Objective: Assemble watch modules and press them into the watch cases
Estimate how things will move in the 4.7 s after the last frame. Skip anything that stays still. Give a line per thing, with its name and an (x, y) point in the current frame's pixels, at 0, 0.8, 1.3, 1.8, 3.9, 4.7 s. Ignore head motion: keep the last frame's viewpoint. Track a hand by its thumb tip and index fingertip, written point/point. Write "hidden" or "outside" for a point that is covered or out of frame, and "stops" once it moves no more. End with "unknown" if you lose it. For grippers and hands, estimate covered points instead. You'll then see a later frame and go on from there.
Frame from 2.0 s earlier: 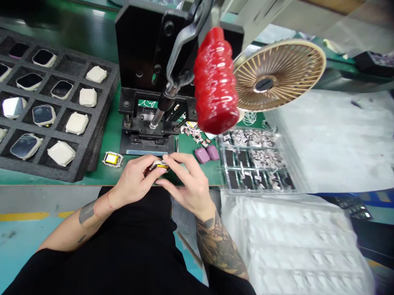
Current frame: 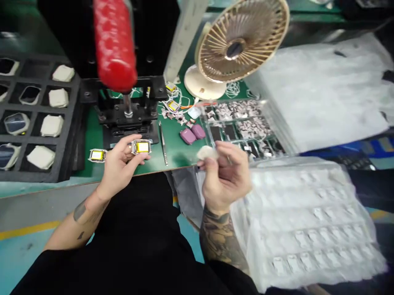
metal tweezers: (163, 143) (163, 143) (163, 143) (163, 143) (163, 143) (201, 157)
watch case with module: (141, 147) (143, 149) (141, 147) (131, 159) hidden hidden
cream watch back cover: (207, 153) (143, 146) (140, 145) (131, 157) hidden hidden
left hand: (148, 154)/(141, 138) (141, 151)/(145, 139) (139, 147)/(142, 134) (134, 166)/(131, 152) (45, 91)/(38, 90) unknown
right hand: (212, 160)/(217, 149) (151, 148)/(147, 142) (152, 130)/(154, 103) unknown

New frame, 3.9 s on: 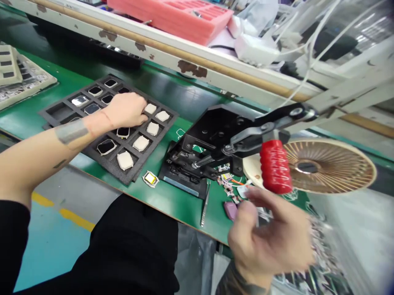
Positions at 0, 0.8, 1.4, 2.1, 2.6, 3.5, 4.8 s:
metal tweezers: (205, 205) (259, 248) (214, 216) (215, 218) (228, 226) (238, 226) (212, 202)
watch case with module: hidden hidden (183, 193) (182, 193) (182, 189) (178, 190) (186, 206)
right hand: (237, 194)/(254, 179) (243, 233)/(245, 222) (204, 209)/(205, 203) (205, 211)/(206, 205) (223, 221)/(222, 214) (238, 227)/(237, 217) (239, 218)/(234, 212)

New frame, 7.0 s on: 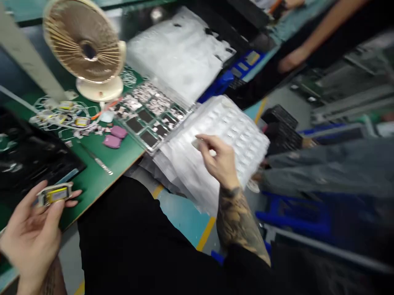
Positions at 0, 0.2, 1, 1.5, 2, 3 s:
watch case with module: hidden hidden hidden hidden (6, 185) (67, 164)
watch case with module: hidden (66, 189) (57, 195) (61, 195) (38, 213) (45, 167)
cream watch back cover: hidden hidden hidden hidden (5, 184) (67, 163)
cream watch back cover: (202, 146) (155, 146) (54, 193) (58, 193) (37, 212) hidden
right hand: (201, 144)/(195, 138) (153, 151)/(150, 141) (64, 190)/(56, 187) unknown

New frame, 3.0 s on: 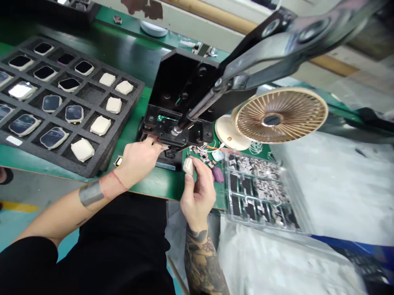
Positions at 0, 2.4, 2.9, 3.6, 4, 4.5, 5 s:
metal tweezers: hidden (200, 183) (232, 187) (218, 190) (215, 188) (197, 192) (199, 186)
watch case with module: (188, 166) (97, 96) stops
watch case with module: (75, 114) hidden (132, 162) (172, 170) (166, 172) stops
cream watch back cover: (188, 166) (97, 96) stops
right hand: (189, 174)/(192, 158) (196, 176)/(188, 166) (225, 184)/(225, 171) (211, 184)/(213, 179) (207, 182)/(206, 177) (182, 184)/(183, 182) (186, 183)/(184, 180)

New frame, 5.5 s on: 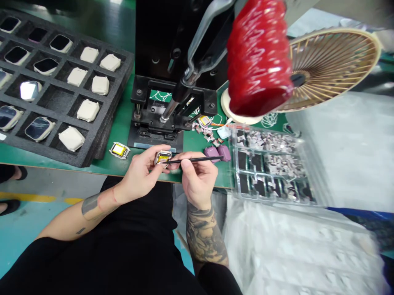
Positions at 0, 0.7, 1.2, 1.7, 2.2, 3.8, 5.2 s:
metal tweezers: (196, 160) (216, 166) (230, 170) (188, 151) stops
left hand: (169, 162)/(171, 148) (165, 152)/(163, 140) (176, 163)/(174, 158) (170, 163)/(167, 154) (170, 167)/(169, 159) (171, 165)/(170, 165) unknown
right hand: (180, 161)/(178, 159) (320, 204)/(295, 208) (230, 167)/(230, 158) (253, 142)/(242, 138) unknown

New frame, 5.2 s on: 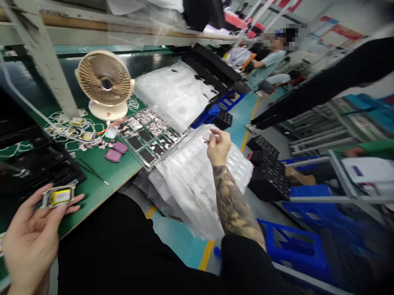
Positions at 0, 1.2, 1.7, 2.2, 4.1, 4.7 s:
press lever with red handle: outside outside outside hidden hidden (38, 122)
watch case with module: hidden hidden hidden (14, 182) outside outside
watch case with module: hidden (59, 200) (56, 200) (26, 224) (16, 186) hidden
cream watch back cover: hidden hidden hidden (13, 181) outside hidden
cream watch back cover: (210, 136) (57, 197) (55, 198) (25, 222) (15, 186) hidden
right hand: (214, 135)/(210, 131) (75, 193)/(65, 191) outside unknown

